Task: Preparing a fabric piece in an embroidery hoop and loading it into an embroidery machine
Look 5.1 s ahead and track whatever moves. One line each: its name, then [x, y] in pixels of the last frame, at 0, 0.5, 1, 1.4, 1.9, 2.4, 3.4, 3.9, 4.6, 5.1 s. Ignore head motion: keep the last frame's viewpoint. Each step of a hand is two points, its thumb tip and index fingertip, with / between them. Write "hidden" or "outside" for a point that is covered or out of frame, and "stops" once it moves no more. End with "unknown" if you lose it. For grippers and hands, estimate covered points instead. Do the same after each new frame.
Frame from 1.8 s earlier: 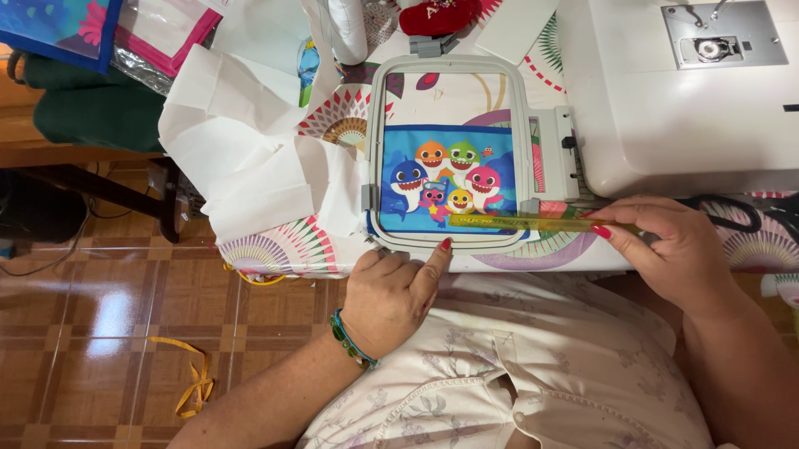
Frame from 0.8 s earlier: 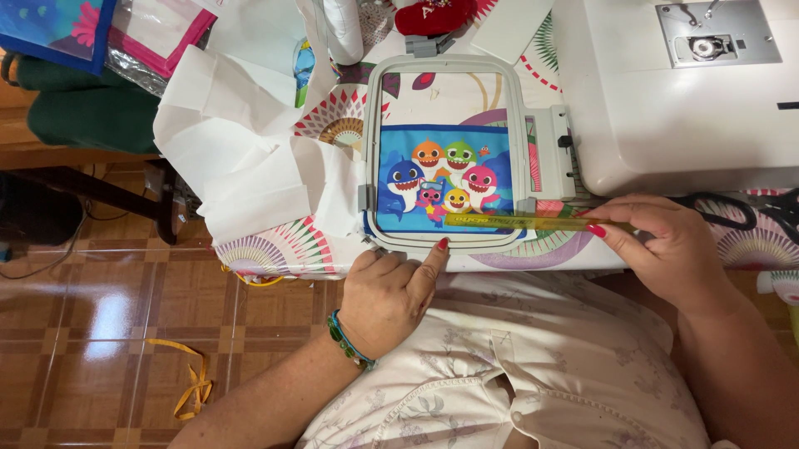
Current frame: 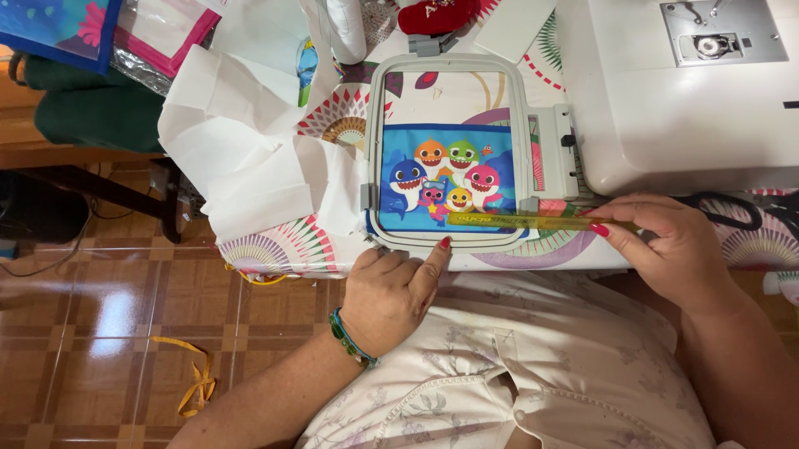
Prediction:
translucent yellow ruler: [539, 222] [754, 341] [735, 386] [685, 367] [660, 316] [658, 311] [603, 326] [607, 324] [474, 160] [462, 169]
left hand: [434, 267]/[446, 241] [434, 266]/[446, 241] [394, 259]/[400, 238] [331, 217]/[329, 204] [333, 218]/[321, 240] [348, 211]/[328, 232] [353, 208]/[330, 231] [353, 208]/[329, 234] [357, 201]/[337, 225] [359, 203]/[338, 225]
right hand: [605, 226]/[597, 214] outside outside [770, 406]/[766, 418] [725, 341]/[725, 359] [664, 300]/[652, 319] [607, 327]/[594, 338] [609, 329]/[594, 343] [530, 164]/[523, 151] [511, 169]/[501, 165]

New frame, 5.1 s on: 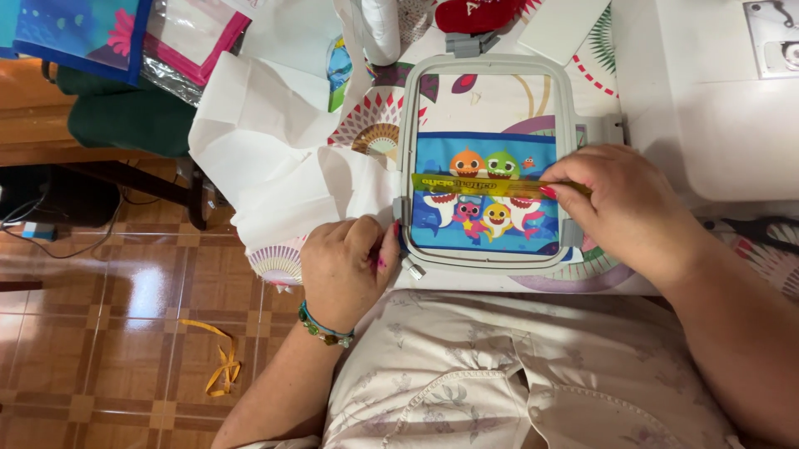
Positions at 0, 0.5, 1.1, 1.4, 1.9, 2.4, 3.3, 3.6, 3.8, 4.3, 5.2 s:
right hand: [557, 190]/[546, 185] [556, 189]/[551, 188] [557, 184]/[547, 180] [556, 186]/[547, 179] [558, 184]/[551, 178] [556, 184]/[550, 181] [551, 176]/[542, 162] [547, 178]/[539, 162] [544, 179]/[536, 162] [561, 72]/[550, 69] outside/[496, 5]

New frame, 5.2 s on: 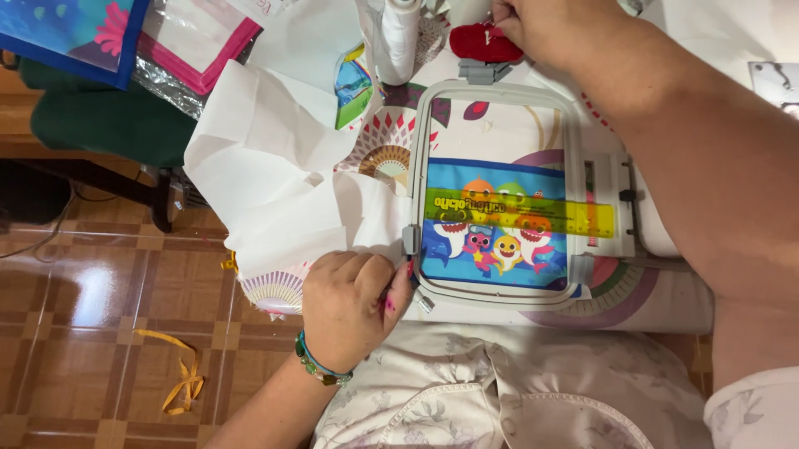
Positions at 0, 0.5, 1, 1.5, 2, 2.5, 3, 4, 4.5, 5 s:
left hand: [405, 261]/[377, 287] [402, 264]/[376, 290] [405, 268]/[383, 286] [402, 268]/[382, 285] [406, 265]/[379, 289] [406, 267]/[378, 290] [403, 266]/[376, 291] [407, 266]/[386, 284] [447, 304]/[431, 292] [490, 324]/[481, 289]
right hand: [511, 24]/[509, 34] [517, 134]/[527, 144] [533, 242]/[526, 236] [443, 207]/[439, 183] [436, 200]/[435, 181] [436, 185]/[438, 182] [489, 175]/[479, 149] [514, 254]/[512, 258] [511, 285]/[512, 286] [512, 281]/[511, 282]

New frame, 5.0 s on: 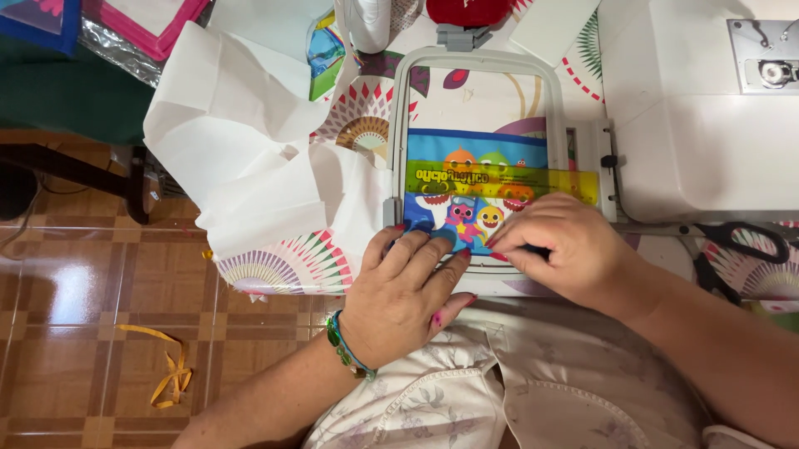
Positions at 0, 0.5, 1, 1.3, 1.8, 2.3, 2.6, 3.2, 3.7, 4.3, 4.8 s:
translucent yellow ruler: [502, 182] [502, 182] [502, 182] [502, 182] [502, 182] [502, 182] [502, 182] [503, 182] [513, 164] outside outside
left hand: [475, 293]/[466, 258] [473, 297]/[467, 256] [474, 299]/[468, 256] [475, 301]/[470, 256] [476, 302]/[471, 255] [477, 302]/[471, 254] [479, 302]/[472, 254] [498, 322]/[484, 237] [455, 289]/[431, 222] [445, 278]/[416, 222] [442, 273]/[413, 221]
right hand: [496, 251]/[496, 251] [508, 233]/[487, 233] [491, 218]/[491, 227] [489, 215]/[496, 227] [490, 213]/[498, 225] [487, 221]/[492, 228] [490, 230]/[481, 233] [531, 195]/[520, 177] [547, 186]/[536, 145] outside outside

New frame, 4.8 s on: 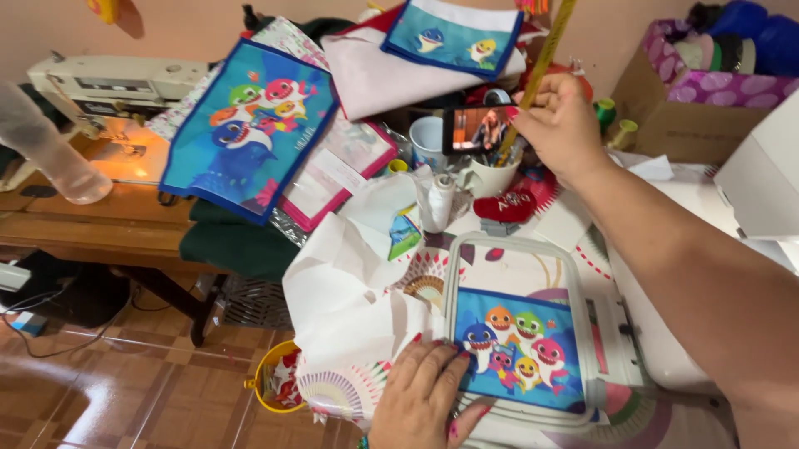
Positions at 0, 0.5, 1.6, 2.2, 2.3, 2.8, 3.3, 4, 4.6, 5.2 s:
grey embroidery hoop with Baby Shark fabric: [518, 321] [518, 321] [518, 321] [511, 358] [513, 356] [519, 372] [585, 351] [689, 360] [700, 361] [693, 355]
translucent yellow ruler: [537, 77] [430, 81] [425, 114] stops
white stabilizer sheet: [353, 294] [353, 294] [353, 294] [368, 327] [374, 328] [531, 317] stops
left hand: [492, 405]/[469, 358] [461, 378]/[458, 352] [466, 392]/[462, 351] [449, 421]/[458, 381] [456, 429]/[458, 385] outside [520, 434]/[513, 396] [607, 408]/[608, 396] [617, 401]/[614, 400] [596, 384]/[577, 375]
right hand: [511, 115]/[531, 91] [425, 100]/[443, 74] outside outside outside outside outside outside outside [780, 219]/[769, 229]

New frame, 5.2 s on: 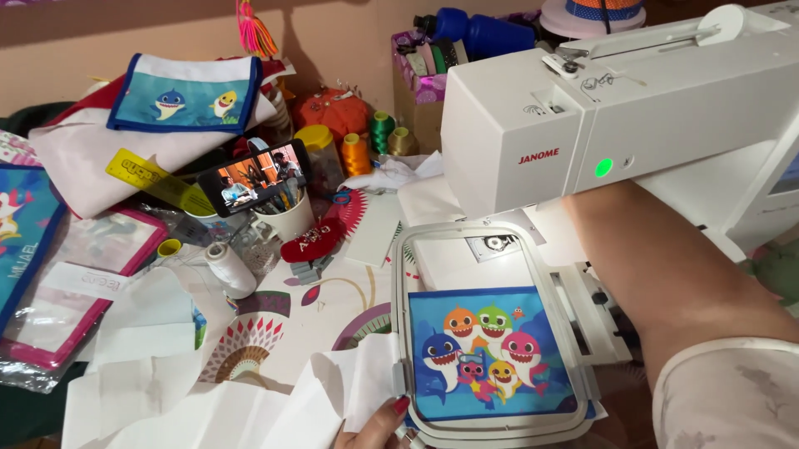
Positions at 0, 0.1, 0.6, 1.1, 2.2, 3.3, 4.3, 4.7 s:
grey embroidery hoop with Baby Shark fabric: [481, 328] [483, 319] [476, 234] [483, 233] [497, 240] stops
large black-handled scissors: [541, 369] [541, 369] [541, 369] [541, 369] [541, 369] [531, 364] [506, 424] [405, 383]
white stabilizer sheet: [231, 405] [231, 405] [231, 405] [231, 405] [231, 405] [231, 405] [266, 380] [278, 358]
left hand: [403, 396]/[396, 390] [406, 388]/[407, 382] [433, 299]/[453, 323] [460, 297]/[425, 273] [479, 318]/[452, 278] outside/[459, 401] [306, 403]/[310, 366] [333, 392]/[328, 329]
right hand: [519, 181]/[519, 190] [522, 185]/[519, 190] [592, 207]/[568, 190] [591, 233]/[565, 191] [605, 238]/[581, 193] [552, 402]/[533, 380] [549, 439]/[509, 431] [443, 416]/[411, 405]

